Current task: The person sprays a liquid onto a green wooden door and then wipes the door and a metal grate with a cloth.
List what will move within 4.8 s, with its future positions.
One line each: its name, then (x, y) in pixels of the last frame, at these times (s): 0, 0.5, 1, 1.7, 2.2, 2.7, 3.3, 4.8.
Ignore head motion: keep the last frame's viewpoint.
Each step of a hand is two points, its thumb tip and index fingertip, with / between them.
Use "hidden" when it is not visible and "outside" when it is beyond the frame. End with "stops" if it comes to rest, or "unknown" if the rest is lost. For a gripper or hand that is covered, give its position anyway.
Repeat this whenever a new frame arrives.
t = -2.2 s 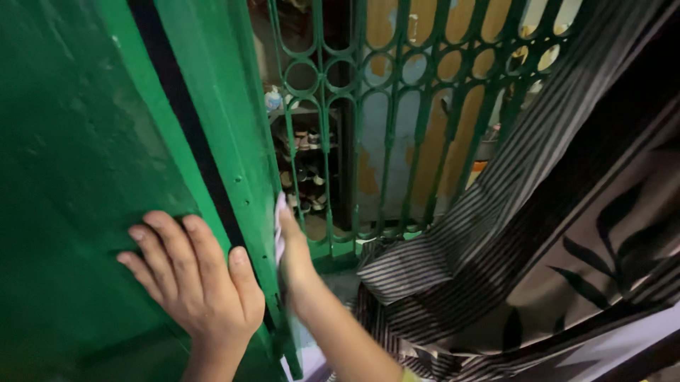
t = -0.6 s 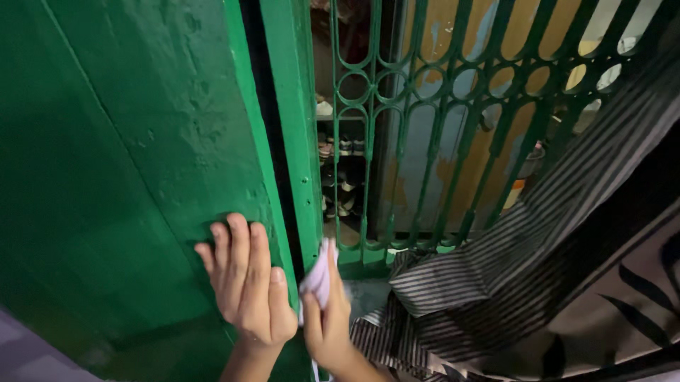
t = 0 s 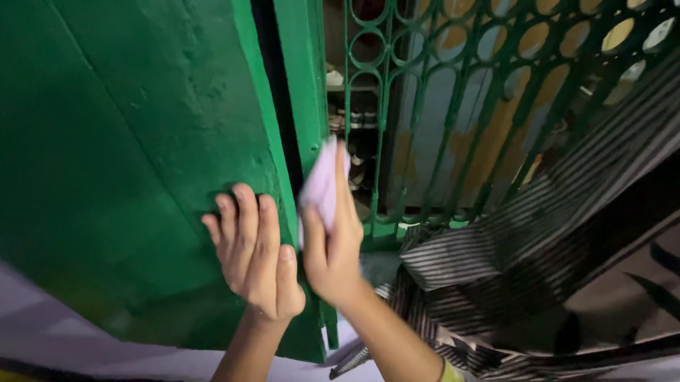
light purple cloth: (321, 189) (337, 303) (343, 232) (347, 217) (356, 229) (359, 155) (378, 133) outside
green wooden folding door: (191, 159) (212, 169) (240, 165) (253, 160) (245, 157) (268, 123) (323, 45) outside
left hand: (282, 249)/(262, 197) (324, 252)/(281, 219) (328, 268)/(325, 240) (328, 264)/(325, 245) (323, 262)/(323, 248) unknown
right hand: (314, 211)/(339, 161) (336, 313)/(343, 277) (351, 232)/(343, 209) (355, 225)/(348, 205) (363, 217)/(349, 214) (357, 174)/(357, 145) (379, 112)/(360, 102) outside

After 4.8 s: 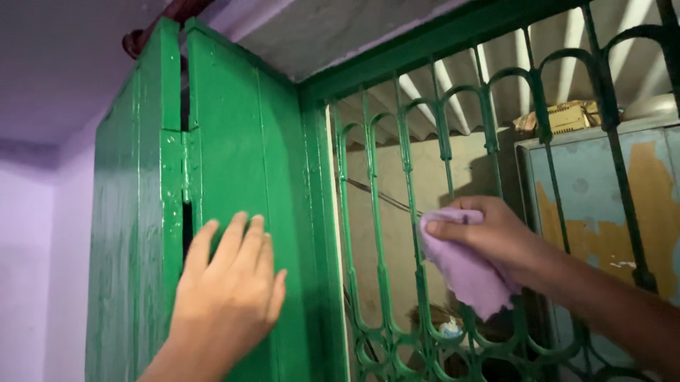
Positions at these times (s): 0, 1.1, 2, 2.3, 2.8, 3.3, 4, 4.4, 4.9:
light purple cloth: (465, 263) (299, 117) (307, 156) (305, 162) (306, 188) (315, 223) (312, 280) (312, 310) (315, 328)
green wooden folding door: (202, 212) (219, 167) (225, 175) (235, 177) (230, 199) (236, 225) (233, 269) (233, 283) (225, 284)
left hand: (280, 274)/(264, 231) (264, 197)/(251, 167) (262, 215)/(258, 171) (271, 233)/(269, 184) (265, 272)/(256, 215) (265, 305)/(256, 246) (254, 358)/(250, 297) (256, 353)/(250, 296) (252, 343)/(239, 294)
right hand: (424, 225)/(428, 221) (309, 100)/(304, 110) (300, 141)/(301, 136) (299, 155)/(301, 148) (301, 183)/(303, 174) (310, 217)/(310, 207) (309, 274)/(306, 272) (308, 306)/(303, 304) (309, 323)/(306, 317)

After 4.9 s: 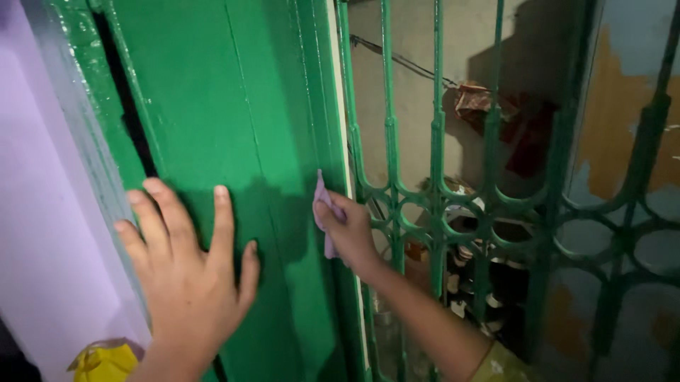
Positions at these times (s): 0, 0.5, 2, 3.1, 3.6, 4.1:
light purple cloth: (325, 210) (315, 204) (312, 235) (312, 306) (323, 330) (328, 334)
green wooden folding door: (202, 180) (188, 207) (125, 220) (136, 248) (173, 267) (199, 273)
left hand: (252, 244)/(223, 191) (232, 271)/(198, 218) (222, 291)/(196, 240) (214, 299)/(188, 242) (243, 339)/(244, 287) (255, 371)/(255, 336)
right hand: (319, 206)/(315, 198) (309, 198)/(306, 196) (304, 214)/(302, 210) (304, 289)/(303, 280) (317, 318)/(315, 307) (325, 328)/(322, 317)

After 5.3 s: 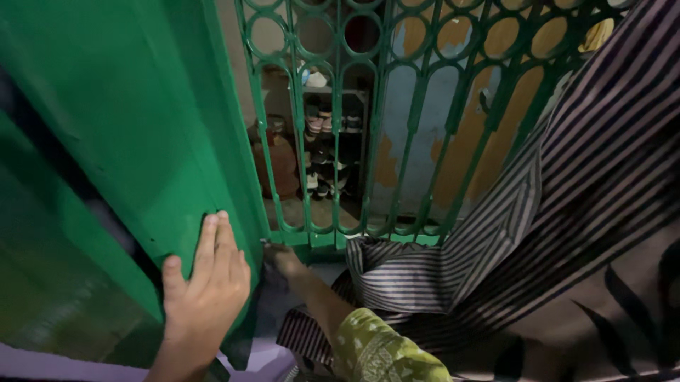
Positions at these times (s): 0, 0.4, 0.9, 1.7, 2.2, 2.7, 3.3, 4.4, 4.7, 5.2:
light purple cloth: (270, 263) (266, 259) (262, 226) (270, 221) (257, 195) (245, 160) outside outside outside outside
green wooden folding door: (122, 186) (105, 158) (108, 154) outside outside outside hidden hidden hidden hidden
left hand: (234, 250)/(221, 235) (238, 252)/(219, 233) (238, 248)/(221, 225) outside outside outside unknown
right hand: (264, 247)/(259, 251) (261, 241)/(255, 248) (252, 206)/(247, 207) (267, 196)/(247, 194) (257, 184)/(249, 192) (244, 141)/(241, 161) outside outside outside outside

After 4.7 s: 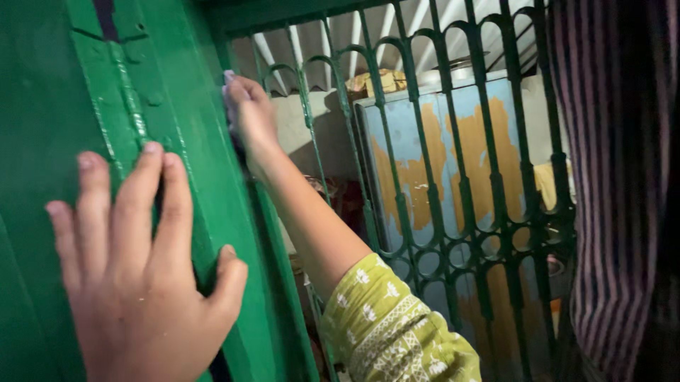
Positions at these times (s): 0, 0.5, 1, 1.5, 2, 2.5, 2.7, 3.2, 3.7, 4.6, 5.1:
light purple cloth: (231, 101) (249, 115) (250, 133) (264, 159) (274, 177) (282, 222) (282, 238) (287, 307) (294, 347) outside outside
green wooden folding door: (133, 191) (130, 211) (125, 231) (140, 262) (150, 287) (162, 287) (162, 287) (163, 307) (158, 309) (149, 365) outside
left hand: (224, 250)/(175, 160) (228, 249)/(181, 161) (221, 254)/(175, 164) (224, 250)/(180, 162) (230, 248)/(187, 158) (225, 245)/(184, 155) (223, 245)/(182, 157) (236, 327)/(145, 260) outside outside outside
right hand: (237, 81)/(229, 85) (244, 100)/(233, 110) (253, 127)/(243, 134) (266, 157)/(255, 159) (277, 176)/(265, 178) (287, 224)/(276, 247) (288, 240)/(281, 267) (292, 298)/(277, 317) (298, 340)/(287, 362) outside outside

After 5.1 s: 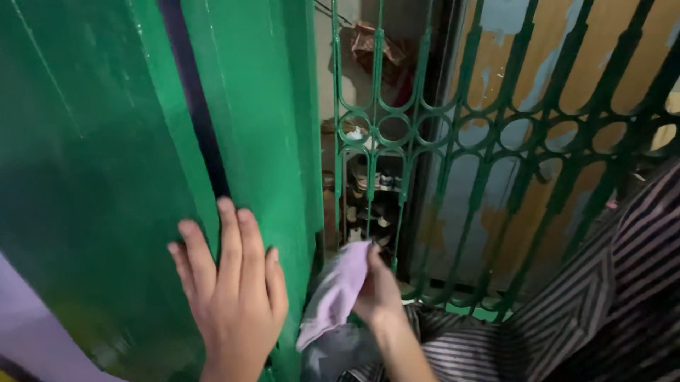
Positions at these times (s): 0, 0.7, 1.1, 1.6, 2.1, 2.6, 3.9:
light purple cloth: (335, 292) (353, 194) (320, 167) (303, 197) (314, 251) (314, 185) (314, 217)
green wooden folding door: (175, 186) (196, 193) (174, 186) (127, 205) (147, 212) (166, 210) (164, 235)
left hand: (272, 253)/(245, 215) (281, 282)/(248, 253) (274, 284)/(249, 255) (245, 291)/(225, 254) (249, 292)/(230, 253) (261, 291)/(244, 256) (256, 301)/(244, 267)
right hand: (371, 247)/(349, 248) (373, 195)/(344, 178) (324, 178)/(309, 175) (303, 203)/(290, 198) (320, 229)/(314, 239) (315, 193)/(305, 182) (306, 203)/(303, 205)

